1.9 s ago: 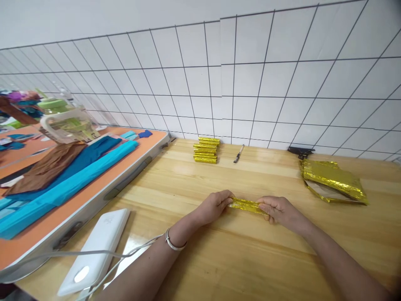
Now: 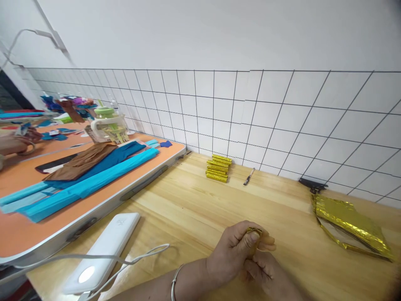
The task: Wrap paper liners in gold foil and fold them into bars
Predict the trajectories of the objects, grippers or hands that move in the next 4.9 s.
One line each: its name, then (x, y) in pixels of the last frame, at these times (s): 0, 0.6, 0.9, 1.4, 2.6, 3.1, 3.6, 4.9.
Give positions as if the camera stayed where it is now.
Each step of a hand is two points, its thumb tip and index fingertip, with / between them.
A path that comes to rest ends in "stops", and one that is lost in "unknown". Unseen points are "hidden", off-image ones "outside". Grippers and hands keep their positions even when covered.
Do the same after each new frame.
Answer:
gold foil-wrapped paper liner: (254, 238) (258, 238) (254, 238) (253, 226) (252, 236) (255, 237) hidden (255, 237)
left hand: (258, 234)/(265, 236) (252, 229)/(253, 222) (250, 221)/(246, 221) (239, 214)/(234, 214) (233, 230)/(233, 229) (237, 240)/(247, 237) (241, 261)/(251, 238) (232, 254)/(241, 237)
right hand: (246, 261)/(245, 278) (258, 255)/(257, 272) (258, 256)/(258, 270) (266, 238)/(265, 247) (268, 240)/(267, 238) (268, 241)/(268, 232) (263, 253)/(245, 235) (280, 269)/(269, 246)

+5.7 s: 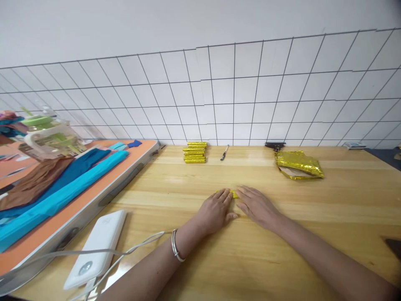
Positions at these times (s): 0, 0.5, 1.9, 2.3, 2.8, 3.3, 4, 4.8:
gold foil-wrapped paper liner: (235, 195) hidden (234, 195) (236, 164) (238, 165) (235, 175) (244, 176) (242, 172)
left hand: (237, 216)/(235, 194) (230, 212)/(229, 194) (223, 195)/(219, 194) (224, 152)/(224, 157) (236, 155)/(238, 157) (233, 154)/(235, 156) (240, 158)/(243, 159) (235, 164)/(233, 170)
right hand: (239, 204)/(235, 191) (224, 208)/(224, 191) (241, 196)/(243, 196) (246, 169)/(246, 171) (241, 174)/(240, 181) (236, 181)/(237, 189) (247, 171)/(246, 178) (249, 173)/(250, 180)

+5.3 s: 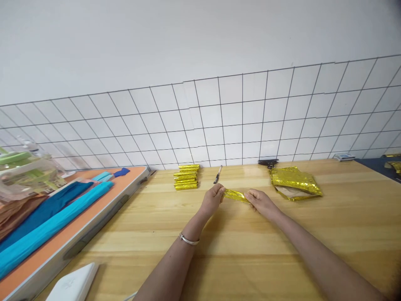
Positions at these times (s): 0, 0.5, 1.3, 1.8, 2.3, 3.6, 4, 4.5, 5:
left hand: (224, 188)/(224, 195) (225, 188)/(227, 191) (227, 193)/(230, 191) (227, 189)/(229, 192) (232, 194)/(231, 193) (228, 193)/(229, 196) stops
right hand: (246, 195)/(251, 202) (247, 194)/(244, 187) (249, 196)/(245, 190) (248, 193)/(246, 198) stops

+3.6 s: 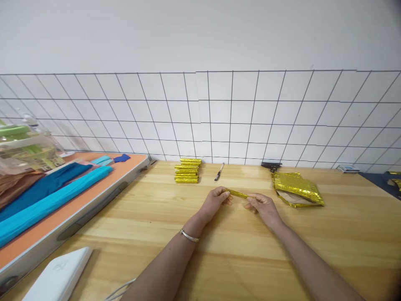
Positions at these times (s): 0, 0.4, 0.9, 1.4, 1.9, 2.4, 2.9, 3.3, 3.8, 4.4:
left hand: (230, 193)/(231, 196) (230, 194)/(232, 194) (228, 192)/(230, 195) (229, 192)/(230, 195) (232, 194)/(231, 195) (234, 200)/(233, 198) (235, 200)/(234, 195) (233, 196)/(232, 196) (232, 192)/(230, 184) (232, 191)/(231, 181)

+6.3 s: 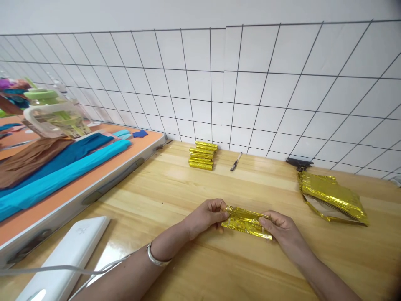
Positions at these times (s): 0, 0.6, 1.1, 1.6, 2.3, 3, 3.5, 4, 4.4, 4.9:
gold foil-wrapped paper liner: (246, 222) (240, 224) (243, 220) (244, 216) (246, 212) (247, 209) (247, 210) (246, 211) (246, 213) (246, 215)
left hand: (231, 216)/(226, 217) (226, 205)/(225, 208) (229, 212)/(226, 213) (227, 210)/(226, 212) (228, 209)/(226, 212) (232, 216)/(234, 203) (233, 216)/(233, 211) (231, 213)/(222, 204) (231, 213)/(224, 195) (231, 217)/(228, 209)
right hand: (262, 220)/(258, 226) (254, 232)/(253, 236) (263, 222)/(258, 223) (268, 218)/(260, 212) (263, 229)/(260, 219) (268, 219)/(262, 216) (265, 221)/(263, 210) (263, 225)/(262, 214) (264, 226)/(264, 217) (266, 225)/(265, 215)

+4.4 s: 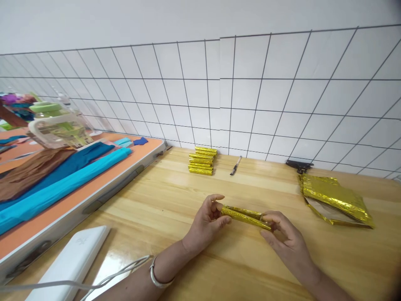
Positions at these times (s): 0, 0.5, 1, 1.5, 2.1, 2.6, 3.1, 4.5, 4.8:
gold foil-wrapped paper liner: (245, 217) (245, 220) (246, 227) (245, 226) (244, 229) (246, 235) (243, 224) (244, 219) (243, 220)
left hand: (230, 218)/(223, 200) (230, 222)/(227, 214) (235, 226)/(233, 226) (228, 226)/(234, 219) (233, 218)/(231, 216) (231, 234)/(236, 215) (232, 218)/(226, 219) (234, 219)/(229, 214) (235, 221)/(229, 218)
right hand: (264, 230)/(263, 222) (266, 230)/(264, 220) (263, 236)/(261, 229) (263, 231)/(256, 226) (254, 248)/(251, 223) (261, 232)/(255, 225) (265, 226)/(261, 215) (262, 230)/(257, 223) (263, 231)/(256, 226)

